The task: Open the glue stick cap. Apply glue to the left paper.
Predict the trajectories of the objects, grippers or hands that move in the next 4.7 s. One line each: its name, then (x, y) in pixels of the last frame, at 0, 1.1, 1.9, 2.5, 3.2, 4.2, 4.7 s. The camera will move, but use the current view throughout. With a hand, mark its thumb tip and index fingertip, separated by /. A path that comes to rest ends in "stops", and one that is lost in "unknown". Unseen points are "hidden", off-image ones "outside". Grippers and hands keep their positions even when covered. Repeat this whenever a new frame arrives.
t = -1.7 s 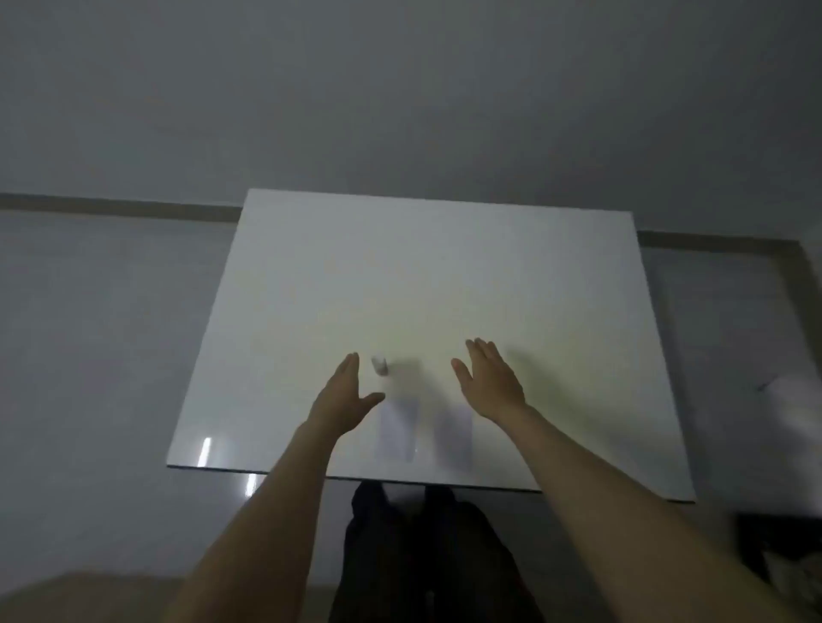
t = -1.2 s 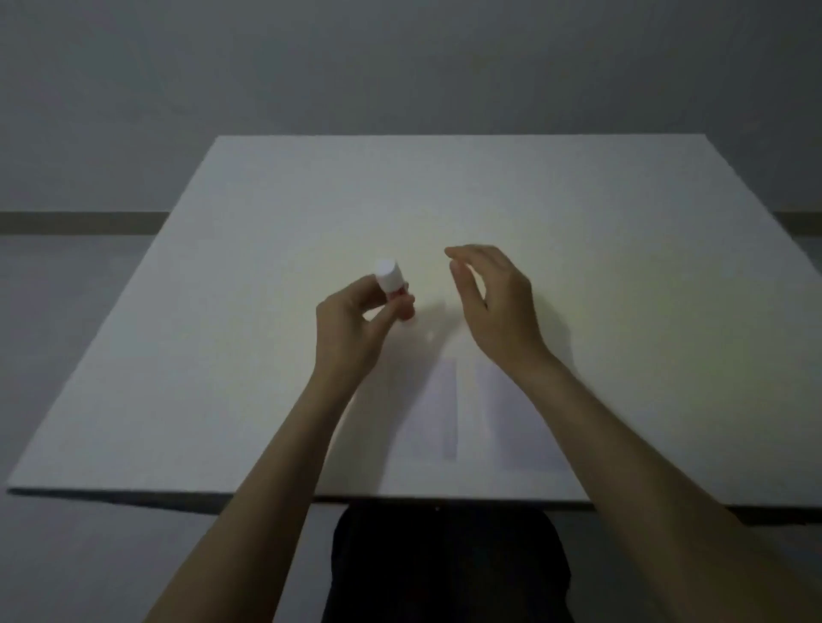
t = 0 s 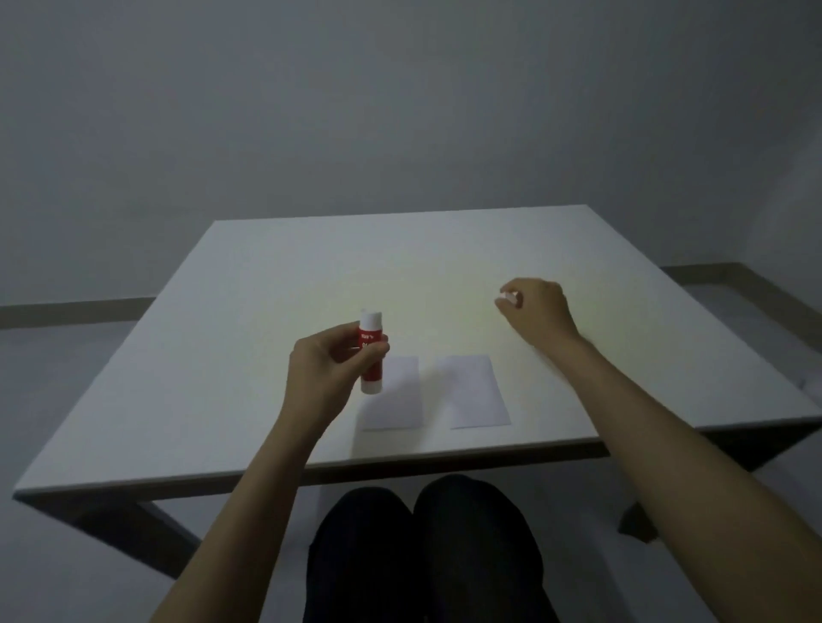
red glue stick: (371, 353) (412, 307) (432, 318) (458, 317) (418, 358) (445, 393) (426, 352)
white glue stick cap: (509, 298) hidden (509, 327) stops
left hand: (383, 343)/(381, 327) (418, 305)/(409, 286) (434, 314)/(436, 292) (366, 375)/(367, 329) (380, 414)/(367, 343) stops
right hand: (501, 301)/(503, 295) (444, 311)/(436, 308) (448, 320)/(459, 353) (461, 309)/(466, 312) (406, 358)/(402, 345) (432, 395)/(426, 387) (416, 348)/(417, 339)

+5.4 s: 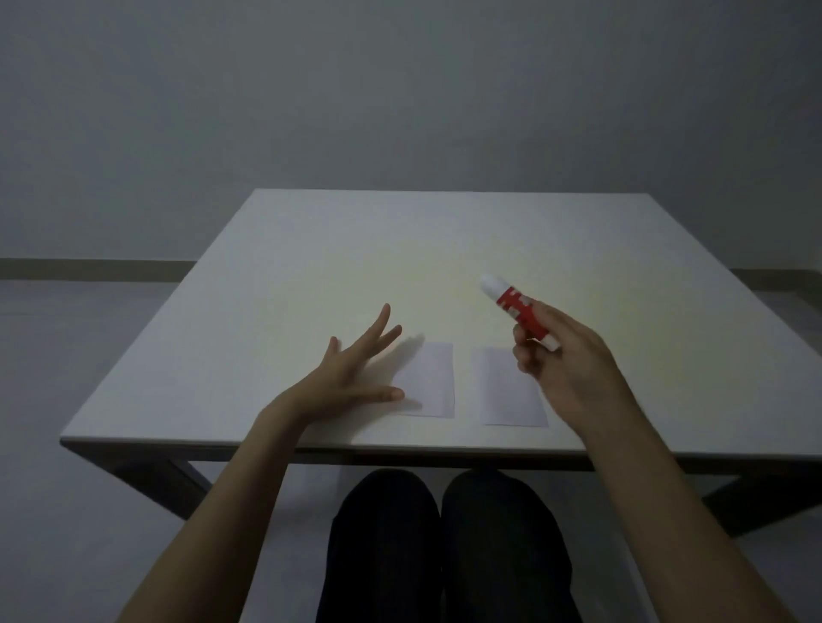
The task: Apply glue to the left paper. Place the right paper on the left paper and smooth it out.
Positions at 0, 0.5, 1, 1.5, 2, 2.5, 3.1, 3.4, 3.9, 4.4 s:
red glue stick: (520, 310) (388, 288) (377, 286) (374, 290) stops
small white paper sheet: (424, 379) (424, 379) (428, 368) (413, 394) (477, 318) (522, 337) (519, 372) (519, 375) (515, 381) (460, 378)
left hand: (405, 386)/(390, 304) (395, 293)/(396, 277) (380, 291)/(375, 284) (389, 301)/(376, 282) (430, 357)/(442, 362) (477, 361)/(488, 368) (478, 379)/(479, 393) (480, 382)/(481, 397) (480, 386)/(478, 395) (476, 391)/(490, 348)
right hand: (532, 306)/(515, 305) (415, 350)/(404, 338) (368, 437)/(387, 385) (402, 446)/(396, 452) (513, 348)/(517, 348) (546, 364)/(549, 370) (535, 404)/(550, 414) (535, 406)/(554, 417) (536, 411)/(556, 423) (537, 418)/(515, 363)

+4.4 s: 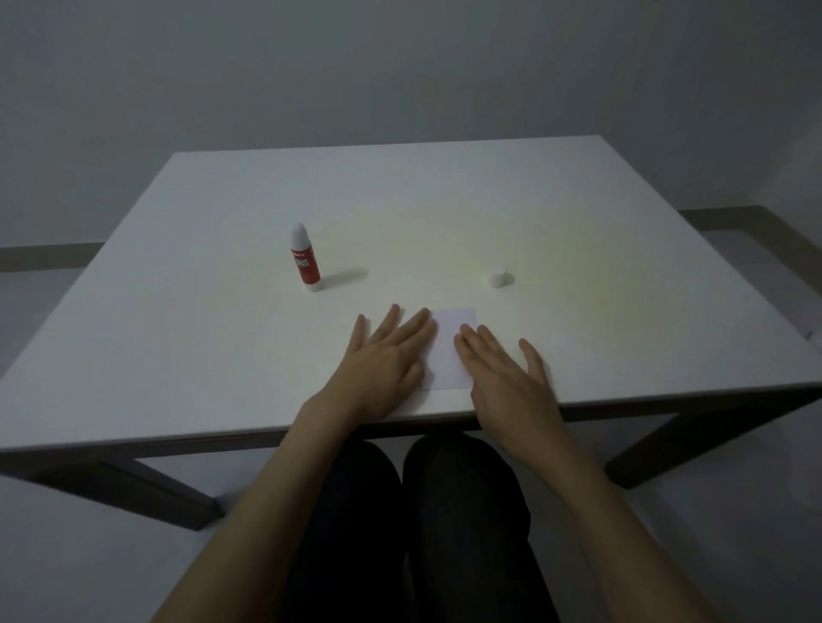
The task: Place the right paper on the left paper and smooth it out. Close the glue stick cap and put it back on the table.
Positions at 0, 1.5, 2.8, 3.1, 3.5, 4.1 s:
red glue stick: (306, 261) (306, 261) (306, 261) (306, 261) (302, 256) (383, 279)
left hand: (419, 357)/(432, 311) (390, 370)/(385, 303) (392, 375)/(383, 303) (363, 326)/(358, 282) (317, 251)/(317, 265) (388, 265)/(396, 256)
right hand: (481, 378)/(457, 324) (379, 377)/(373, 325) (395, 373)/(402, 309) (402, 367)/(412, 301) (396, 360)/(425, 278) (411, 302)/(385, 315)

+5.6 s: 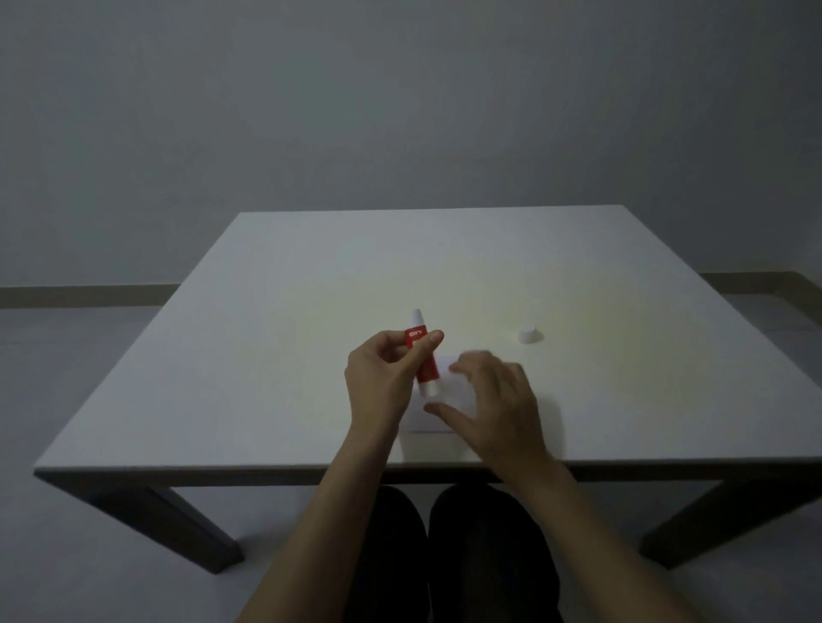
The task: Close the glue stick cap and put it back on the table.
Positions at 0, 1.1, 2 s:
red glue stick: (423, 356) (411, 358) (374, 322)
white glue stick cap: (528, 335) (432, 350) (369, 301)
left hand: (438, 331)/(427, 338) (436, 362)/(428, 341) (386, 321)/(375, 318)
right hand: (425, 401)/(454, 361) (428, 339)/(438, 349) (460, 326)/(452, 339)

